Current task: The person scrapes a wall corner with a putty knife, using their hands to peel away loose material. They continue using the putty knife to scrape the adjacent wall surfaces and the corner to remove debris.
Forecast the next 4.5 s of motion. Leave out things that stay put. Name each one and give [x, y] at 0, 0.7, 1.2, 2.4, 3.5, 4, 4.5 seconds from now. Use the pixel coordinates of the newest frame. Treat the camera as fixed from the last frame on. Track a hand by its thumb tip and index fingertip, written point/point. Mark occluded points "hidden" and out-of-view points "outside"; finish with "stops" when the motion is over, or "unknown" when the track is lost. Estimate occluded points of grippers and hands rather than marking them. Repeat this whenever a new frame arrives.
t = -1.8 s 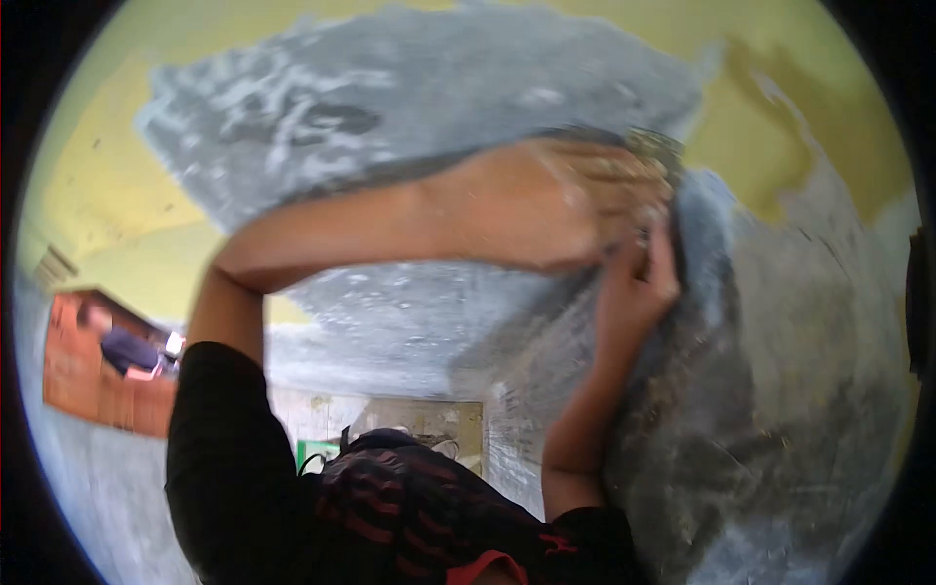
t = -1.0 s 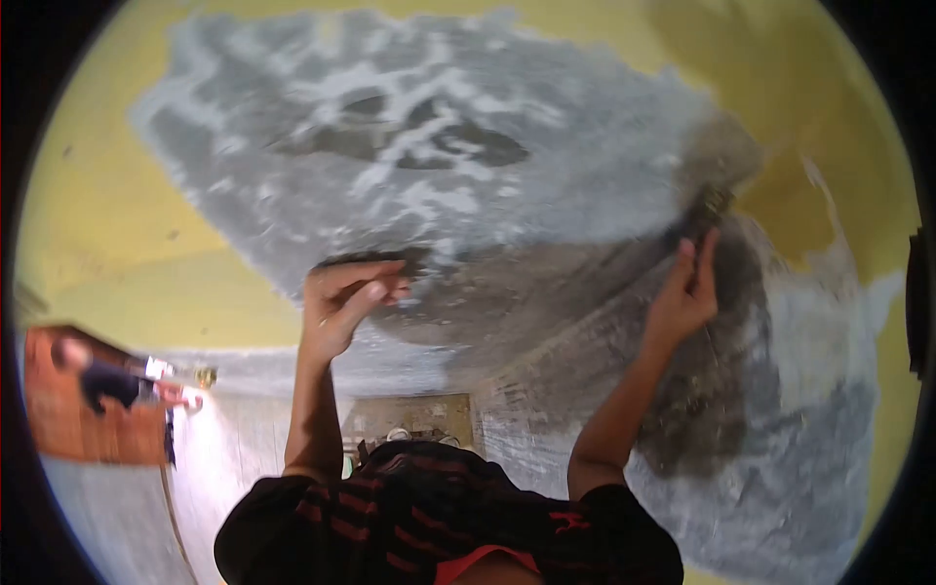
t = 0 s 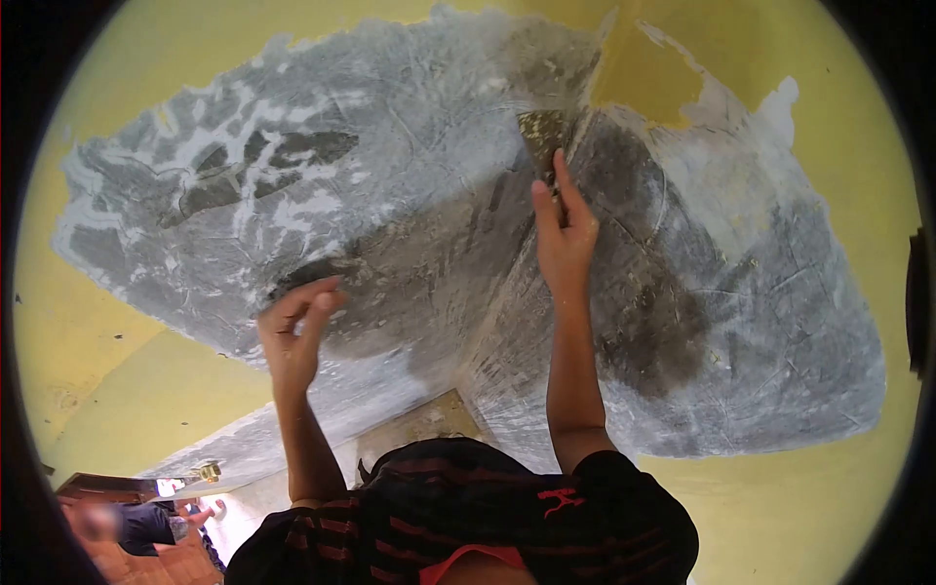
metal putty knife: [548, 168] [576, 149] [582, 145] [580, 145] [583, 142] [583, 138] [587, 123]
left hand: [326, 296]/[331, 283] [544, 136]/[576, 122] [550, 136]/[570, 124] [551, 134]/[570, 124] [553, 127]/[576, 118] [555, 121]/[574, 112] [569, 103]/[580, 97]
right hand: [537, 185]/[561, 158] [562, 159]/[580, 146] [568, 155]/[580, 148] [568, 157]/[581, 147] [571, 146]/[582, 142] [572, 142]/[583, 139] [574, 127]/[585, 126]

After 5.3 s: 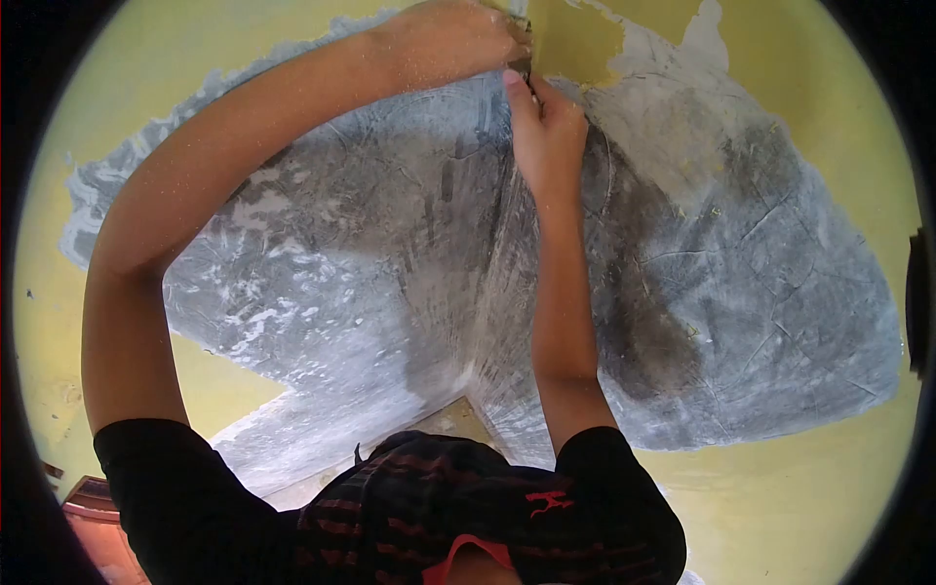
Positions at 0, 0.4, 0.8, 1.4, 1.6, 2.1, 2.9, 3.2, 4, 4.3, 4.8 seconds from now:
left hand: [501, 61]/[517, 45] [500, 70]/[515, 64] [503, 68]/[513, 63] [500, 61]/[508, 56] [502, 62]/[510, 59] [490, 70]/[509, 64] [503, 68]/[529, 51] [492, 69]/[530, 50] [488, 55]/[527, 38] [490, 58]/[530, 42] [504, 50]/[540, 34]
right hand: [503, 80]/[527, 82] [505, 93]/[526, 94] [511, 95]/[521, 120] [506, 87]/[521, 108] [510, 84]/[523, 110] [514, 83]/[530, 112] [518, 81]/[532, 111] [514, 80]/[525, 105] [517, 74]/[527, 102] [518, 73]/[531, 109] [526, 69]/[537, 103]

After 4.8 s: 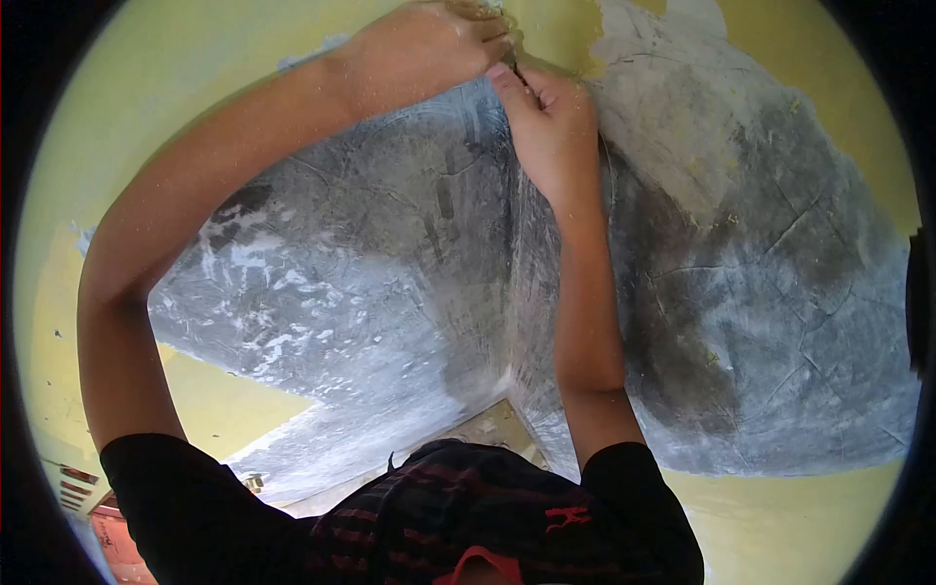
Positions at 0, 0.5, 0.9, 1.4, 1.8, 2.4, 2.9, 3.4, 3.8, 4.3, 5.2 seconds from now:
metal putty knife: [509, 60] [511, 50] [503, 56] [502, 56] [506, 36] [506, 41] [499, 36] [496, 23] [503, 143] [501, 329] [516, 340]
left hand: [471, 54]/[509, 29] [472, 49]/[510, 27] [463, 54]/[503, 31] [466, 47]/[508, 23] [475, 30]/[509, 0] [481, 33]/[514, 8] [472, 26]/outside [478, 13]/outside [455, 140]/[506, 98] [386, 304]/[408, 264] [409, 311]/[427, 276]
right hand: [495, 72]/[517, 108] [496, 61]/[520, 96] [489, 58]/[510, 90] [488, 58]/[513, 90] [490, 46]/[511, 77] [489, 52]/[514, 94] [478, 48]/[508, 85] [477, 33]/[503, 67] [506, 161]/[483, 167] [495, 339]/[497, 328] [508, 354]/[507, 345]

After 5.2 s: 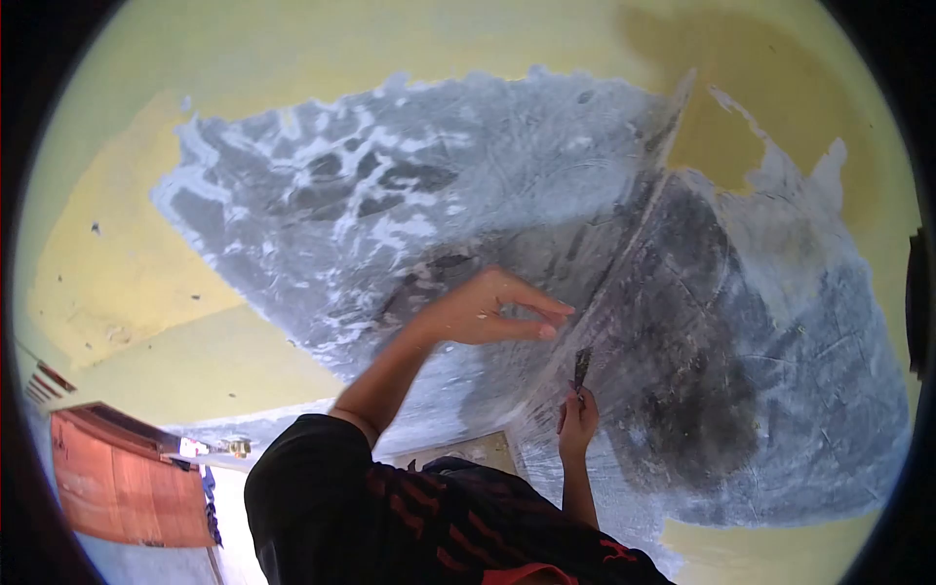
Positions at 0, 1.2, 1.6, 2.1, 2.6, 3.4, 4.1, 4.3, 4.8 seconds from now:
metal putty knife: [579, 382] [651, 219] [651, 223] [651, 221] [652, 219] stops
left hand: [550, 339]/[567, 312] [628, 208]/[648, 198] [627, 210]/[646, 199] [622, 209]/[651, 195] [627, 205]/[654, 192] [635, 198]/[660, 186] [642, 191]/[670, 182] [637, 199]/[666, 185] [629, 195]/[662, 185]
right hand: [570, 393]/[569, 385] [635, 229]/[650, 217] [637, 233]/[652, 221] [638, 230]/[647, 221] [640, 226]/[645, 226] [651, 216]/[655, 216] stops

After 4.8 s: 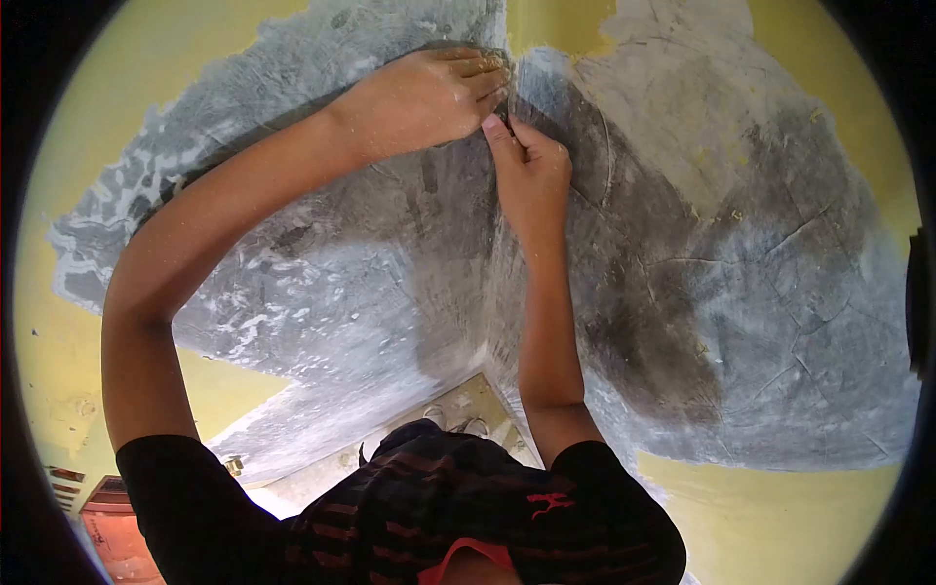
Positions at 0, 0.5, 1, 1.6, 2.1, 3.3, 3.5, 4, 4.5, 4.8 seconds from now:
metal putty knife: [503, 113] [506, 90] [504, 78] [504, 78] [500, 80] [505, 81] [507, 78] [506, 70] [504, 57] [507, 57]
left hand: [459, 100]/[501, 76] [464, 82]/[499, 63] [460, 75]/[493, 59] [461, 73]/[497, 56] [472, 65]/[486, 61] [468, 76]/[499, 50] [469, 65]/[506, 40] [473, 67]/[487, 50] [465, 49]/[476, 35] [472, 46]/[482, 35]
right hand: [490, 114]/[508, 119] [488, 98]/[499, 124] [487, 92]/[501, 127] [486, 91]/[498, 130] [488, 94]/[501, 126] [490, 89]/[505, 131] [492, 86]/[508, 124] [494, 81]/[501, 122] [487, 66]/[484, 102] [493, 61]/[490, 101]

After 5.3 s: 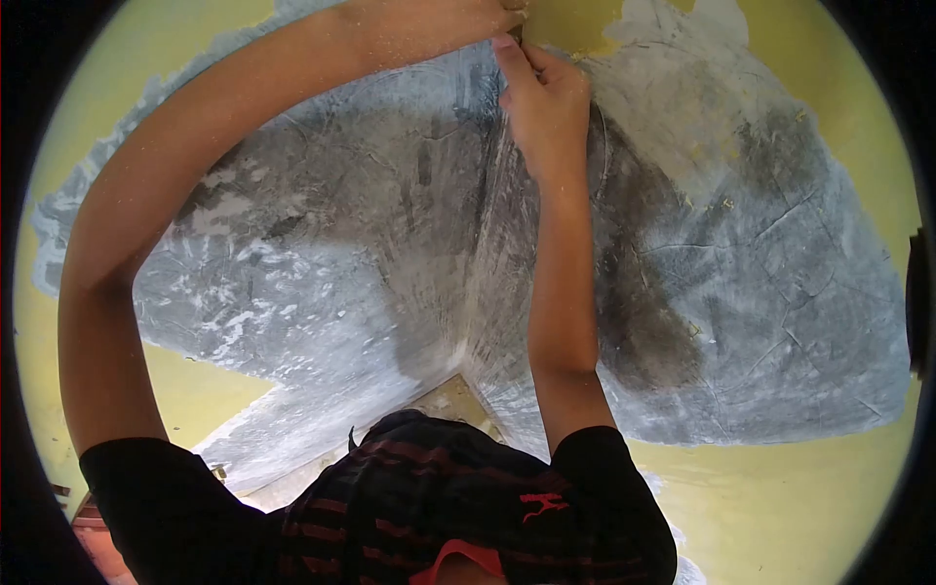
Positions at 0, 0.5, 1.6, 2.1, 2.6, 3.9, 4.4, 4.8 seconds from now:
metal putty knife: [516, 32] [517, 31] [516, 9] [523, 6] outside [522, 5] outside outside
left hand: [493, 26]/[506, 11] [485, 27]/[496, 14] [499, 12]/outside [508, 3]/outside outside outside outside outside
right hand: [501, 44]/[501, 88] [500, 44]/[498, 85] [505, 14]/[505, 65] [511, 16]/[511, 55] outside/[503, 32] [512, 1]/[508, 37] outside/[506, 14] outside/[507, 28]

